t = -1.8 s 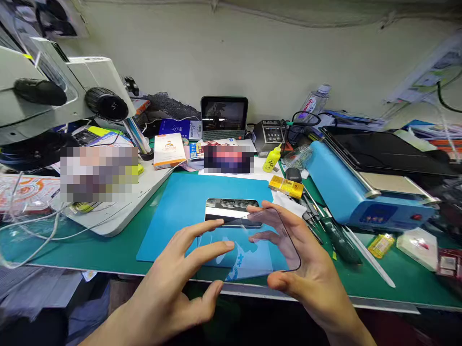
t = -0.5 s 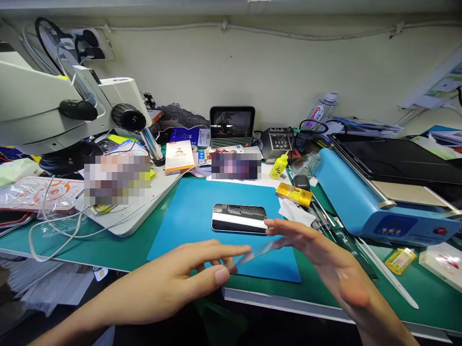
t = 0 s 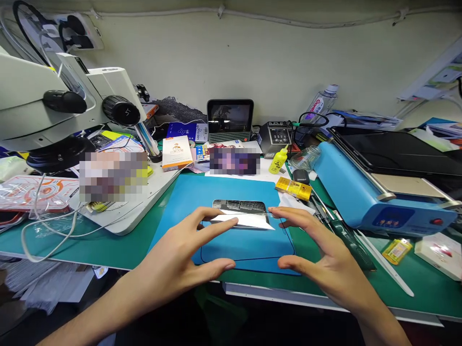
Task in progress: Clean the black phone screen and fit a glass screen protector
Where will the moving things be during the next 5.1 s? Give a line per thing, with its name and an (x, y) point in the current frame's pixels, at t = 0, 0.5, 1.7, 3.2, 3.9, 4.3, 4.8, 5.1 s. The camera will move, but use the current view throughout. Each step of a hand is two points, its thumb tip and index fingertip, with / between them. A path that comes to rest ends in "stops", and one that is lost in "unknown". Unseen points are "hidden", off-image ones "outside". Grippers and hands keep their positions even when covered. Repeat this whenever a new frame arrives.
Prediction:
clear glass screen protector: (244, 237) (240, 213) stops
left hand: (228, 262)/(239, 220) (225, 230)/(224, 197) (230, 226)/(227, 201) (201, 214)/(206, 209) (199, 222)/(213, 212) (198, 222)/(213, 212) (208, 228)/(212, 208) (217, 224)/(220, 202)
right hand: (274, 254)/(272, 211) (263, 227)/(264, 196) (261, 225)/(261, 198) stops

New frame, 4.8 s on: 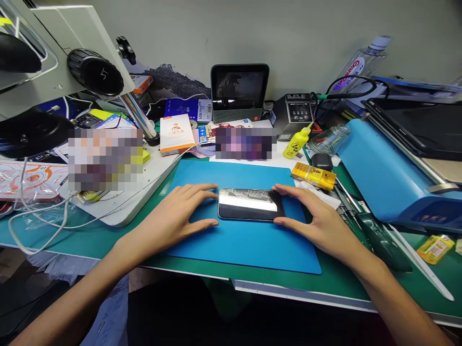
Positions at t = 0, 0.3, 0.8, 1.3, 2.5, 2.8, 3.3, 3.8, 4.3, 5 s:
left hand: (216, 221)/(220, 199) (225, 217)/(229, 191) (227, 216)/(229, 191) (225, 216)/(229, 192) (228, 216)/(230, 194) (228, 216)/(230, 195) (228, 216)/(230, 193) (228, 217)/(229, 193) (228, 216)/(229, 192) (223, 220)/(227, 190)

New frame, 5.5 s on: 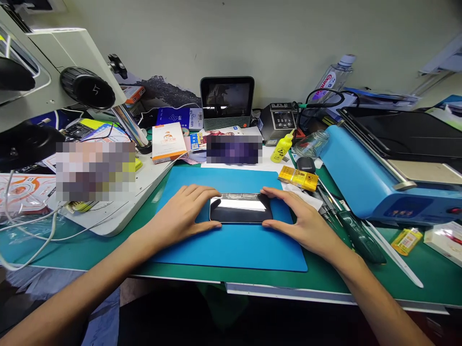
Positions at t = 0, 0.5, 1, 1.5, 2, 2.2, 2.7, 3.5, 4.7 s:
clear glass screen protector: (240, 209) (239, 213) (237, 214) (237, 215) (237, 215) (237, 215) (236, 216) (234, 216) hidden
left hand: (222, 226)/(221, 198) (215, 228)/(217, 200) (212, 228)/(214, 202) (210, 232)/(214, 205) (210, 232)/(214, 205) (211, 232)/(213, 205) (212, 232)/(214, 204) (214, 233)/(214, 198) (211, 228)/(210, 204)
right hand: (263, 221)/(264, 188) (261, 228)/(261, 195) (260, 233)/(259, 197) (261, 234)/(258, 199) (261, 234)/(258, 200) (261, 233)/(257, 198) (261, 233)/(257, 200) (262, 232)/(257, 202) (200, 226)/(205, 196)

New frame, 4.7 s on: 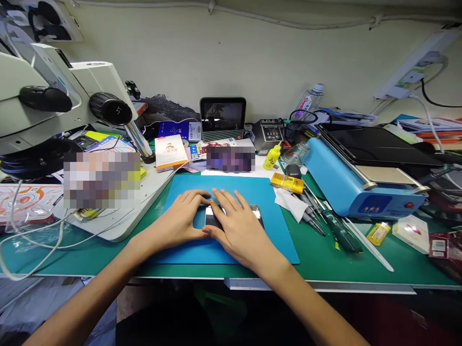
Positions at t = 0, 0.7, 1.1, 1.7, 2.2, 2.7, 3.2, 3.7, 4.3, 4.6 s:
right hand: (203, 227)/(206, 201) (244, 225)/(239, 205) (265, 229)/(258, 208) (246, 227)/(243, 207) (220, 226)/(221, 208) (244, 221)/(238, 207) (241, 222)/(238, 209) (217, 227)/(213, 211) (247, 226)/(240, 210) (222, 229)/(218, 213)

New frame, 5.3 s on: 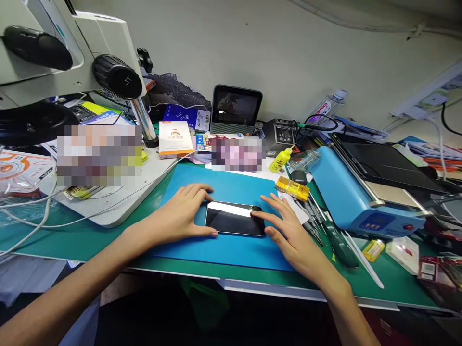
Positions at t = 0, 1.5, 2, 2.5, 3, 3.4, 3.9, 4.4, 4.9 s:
clear glass screen protector: (235, 219) (235, 219) (235, 219) (235, 219) (235, 219) (237, 219) (242, 215) (247, 209) (273, 219)
black smartphone: (235, 220) (235, 220) (235, 220) (235, 220) (235, 220) (237, 219) (242, 215) (246, 209) (271, 219)
left hand: (219, 233)/(212, 205) (218, 234)/(212, 204) (215, 230)/(211, 203) (218, 233)/(211, 204) (217, 232)/(213, 203) (216, 230)/(218, 201) (221, 211)/(223, 178) (256, 180)/(253, 182) (263, 233)/(277, 196)
right hand: (261, 229)/(251, 212) (246, 232)/(241, 215) (215, 244)/(214, 220) (265, 237)/(256, 220) (242, 234)/(237, 217) (273, 219)/(265, 204) (277, 220)/(264, 210) (278, 230)/(265, 225) (302, 215)/(295, 209)

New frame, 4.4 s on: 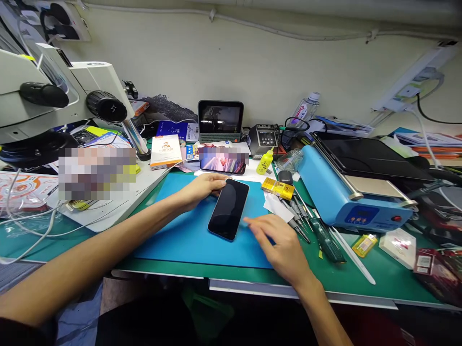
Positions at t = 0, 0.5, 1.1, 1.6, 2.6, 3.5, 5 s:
clear glass screen protector: (229, 210) (254, 217) (220, 222) (217, 221) (217, 221) (217, 221) hidden
black smartphone: (229, 210) (254, 217) (220, 223) (218, 223) (220, 222) (217, 222) (203, 224)
white cleaning cloth: (278, 207) (274, 205) (242, 230) (237, 222) (244, 212) (236, 225) (212, 213)
left hand: (234, 181)/(235, 184) (246, 232)/(258, 196) (212, 236)/(208, 209) (212, 235)/(207, 208) (211, 235)/(206, 207) (211, 237)/(206, 207) (207, 232)/(206, 207)
right hand: (255, 226)/(244, 223) (282, 212)/(277, 207) (252, 249)/(238, 227) (241, 233)/(235, 213) (252, 219)/(243, 208) (241, 231)/(232, 218) (211, 222)/(208, 208)

